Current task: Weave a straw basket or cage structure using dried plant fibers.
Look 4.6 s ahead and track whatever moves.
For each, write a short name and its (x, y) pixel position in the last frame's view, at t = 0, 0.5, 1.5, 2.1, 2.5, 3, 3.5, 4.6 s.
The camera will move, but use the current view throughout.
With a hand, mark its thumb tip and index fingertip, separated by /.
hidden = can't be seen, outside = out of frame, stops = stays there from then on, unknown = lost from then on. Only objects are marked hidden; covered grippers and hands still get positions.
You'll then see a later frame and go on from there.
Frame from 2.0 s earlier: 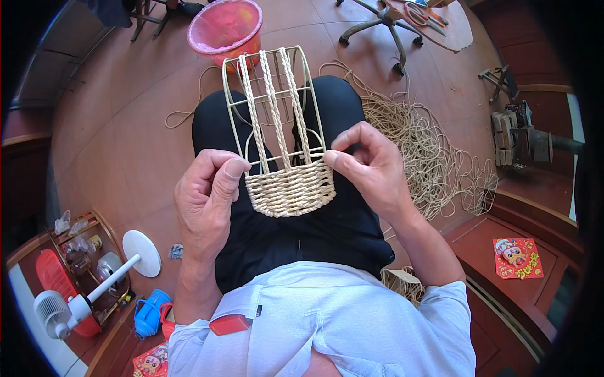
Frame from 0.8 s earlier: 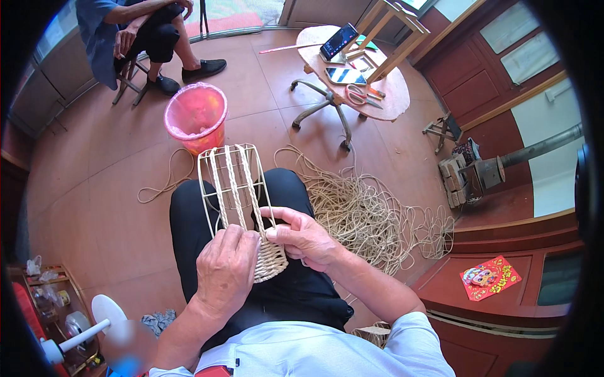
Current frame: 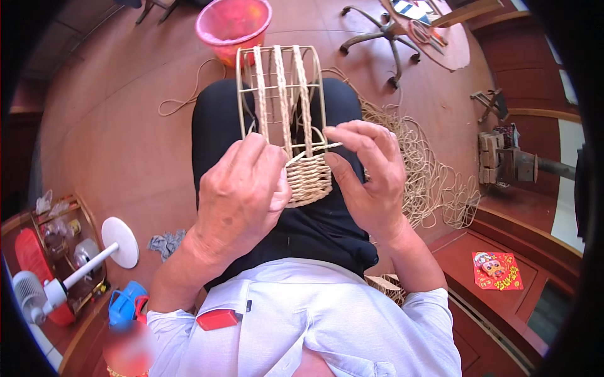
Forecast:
twisted straw weaving cord: (311, 150) (286, 154) (284, 152) (282, 150) (346, 144) (356, 141) (255, 149) (252, 132)
left hand: (274, 174)/(276, 165) (254, 168)/(251, 164) (262, 155)/(255, 130) (257, 152)/(255, 128) (259, 160)/(246, 134) (262, 159)/(244, 130) (261, 156)/(240, 130) (261, 158)/(241, 116)
right hand: (334, 155)/(334, 126) (289, 168)/(292, 160) (294, 165)/(295, 158) (294, 162)/(293, 156) (291, 169)/(290, 164) (287, 156)/(284, 135) (276, 142)/(259, 98) (272, 135)/(249, 103)

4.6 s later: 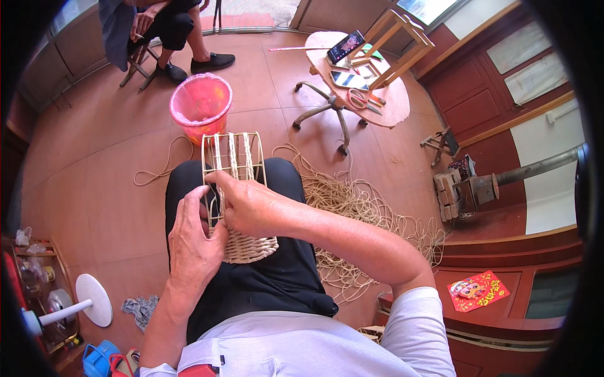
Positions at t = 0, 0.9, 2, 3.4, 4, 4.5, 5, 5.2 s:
twisted straw weaving cord: (213, 203) (224, 211) (218, 202) (249, 216) (263, 214) (279, 208) (296, 210) (292, 204)
left hand: (221, 224)/(204, 189) (221, 218)/(217, 199) (219, 226)/(222, 221) (218, 230)/(216, 225) (212, 234)/(212, 226) (241, 229)/(244, 222) (240, 226)/(243, 219) (227, 220)/(230, 214)
right hand: (229, 205)/(211, 178) (239, 206)/(214, 185) (229, 214)/(211, 193) (243, 234)/(241, 224) (282, 228)/(283, 216) (281, 212)/(273, 205) (279, 212)/(275, 216) (274, 210)/(273, 213)

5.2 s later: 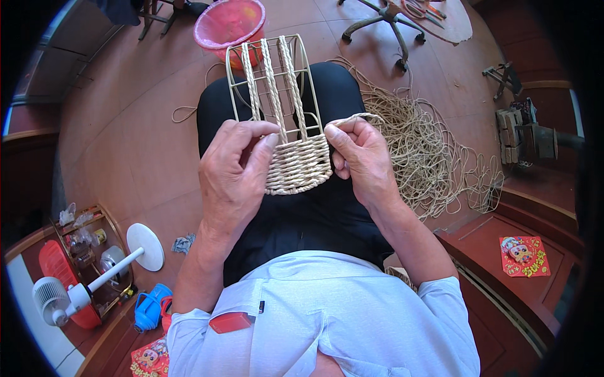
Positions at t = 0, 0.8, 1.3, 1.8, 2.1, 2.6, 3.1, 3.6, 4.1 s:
partly woven wire-frame basket: (280, 118) (279, 117) (268, 118) (259, 116) (254, 117) (244, 113) (233, 112) stops
twisted straw weaving cord: (351, 118) (337, 99) (333, 94) (335, 102) (329, 99) (342, 105) (352, 106) (342, 111) (344, 111)
left hand: (269, 139)/(273, 132) (292, 121)/(302, 103) (282, 115)/(291, 101) (277, 129)/(284, 119) (276, 133)/(285, 121) (277, 133)/(287, 123) (270, 140)/(281, 130) (261, 146)/(274, 134) (261, 149)/(274, 137)
right hand: (328, 125)/(328, 129) (323, 129)/(324, 127) (320, 131)/(318, 124) (319, 134)/(314, 129) (316, 139)/(310, 138) (325, 140)/(313, 115) (327, 156)/(297, 111) (328, 171)/(284, 119) (321, 172)/(281, 118)

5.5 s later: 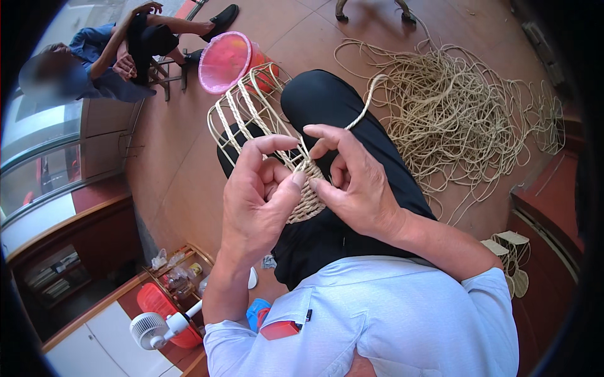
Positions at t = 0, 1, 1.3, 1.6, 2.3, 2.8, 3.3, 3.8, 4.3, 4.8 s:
partly woven wire-frame basket: (268, 146) (298, 138) (298, 138) (298, 138) (288, 138) (287, 141) (291, 140) (290, 138) (297, 135) (291, 140)
twisted straw weaving cord: (363, 111) (278, 130) (301, 157) (301, 156) (299, 131) (276, 182) (256, 168) (276, 151) (343, 56) (358, 94)
left hand: (296, 175)/(287, 143) (155, 239)/(150, 231) (154, 276)/(152, 275) (157, 283)/(159, 288) (263, 193)/(264, 194) (169, 247)/(173, 250) (166, 226)/(165, 221) (235, 188)/(242, 192) (200, 109)/(154, 69) (256, 180)/(250, 165)
right hand: (321, 186)/(312, 128) (453, 33)/(448, 10) (474, 27)/(472, 14) (478, 14)/(476, 7) (344, 150)/(333, 136) (353, 146)/(339, 142) (349, 138)/(340, 136) (348, 137)/(340, 135) (342, 143)/(338, 138) (338, 138)/(335, 134)

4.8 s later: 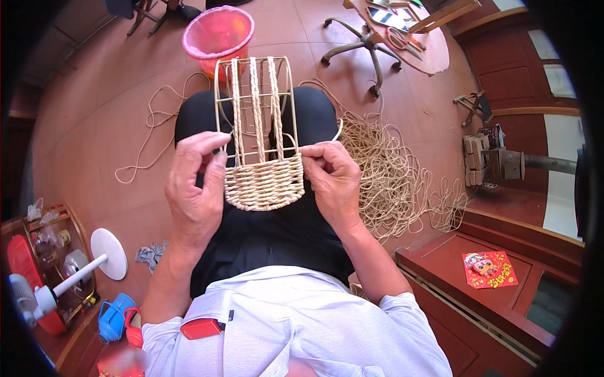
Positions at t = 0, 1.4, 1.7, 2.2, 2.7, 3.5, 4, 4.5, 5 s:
twisted straw weaving cord: (338, 130) (310, 172) (296, 161) (338, 166) (291, 162) (297, 163) (293, 164) (296, 160) (260, 148)
left hand: (217, 156)/(223, 138) (278, 163)/(275, 158) (279, 160)/(275, 154) (302, 172)/(308, 154) (284, 166)/(280, 157) (284, 164)/(297, 144) (284, 166)/(298, 140) (260, 168)/(264, 156) (244, 186)/(235, 169)
right hand: (301, 155)/(300, 151) (294, 164)/(283, 143) (293, 166)/(288, 139) (289, 168)/(299, 136) (286, 173)/(295, 137) (283, 177)/(300, 135) (282, 179)/(311, 134) (283, 179)/(305, 141) (296, 180)/(307, 153)

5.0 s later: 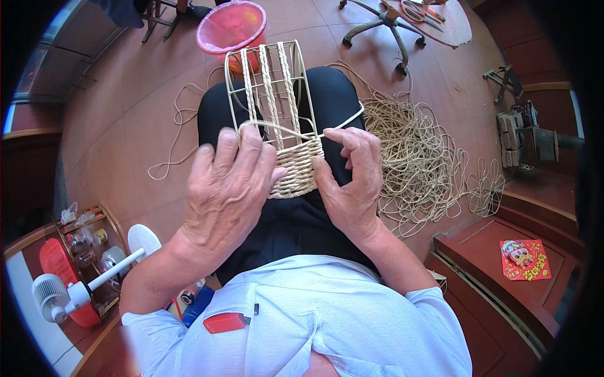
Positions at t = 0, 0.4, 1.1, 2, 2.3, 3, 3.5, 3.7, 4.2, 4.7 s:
twisted straw weaving cord: (281, 129) (249, 125) (215, 79) (232, 51) (268, 21) (292, 77) (278, 94) (275, 94) (262, 89) (286, 83)
left hand: (269, 168)/(257, 152) (236, 165)/(214, 132) outside (277, 110)/(268, 110) (280, 104)/(275, 97) (250, 131)/(257, 119) (214, 140)/(219, 127) (211, 141)/(216, 127) (204, 111)/(207, 95) (245, 141)/(247, 131)
right hand: (322, 160)/(330, 130) (321, 159)/(307, 137) (283, 182)/(295, 129) (281, 188)/(295, 131) (283, 181)/(295, 128) (292, 167)/(298, 134) (292, 170)/(300, 145) (286, 171)/(282, 150) (269, 182)/(261, 153) (260, 184)/(265, 153)

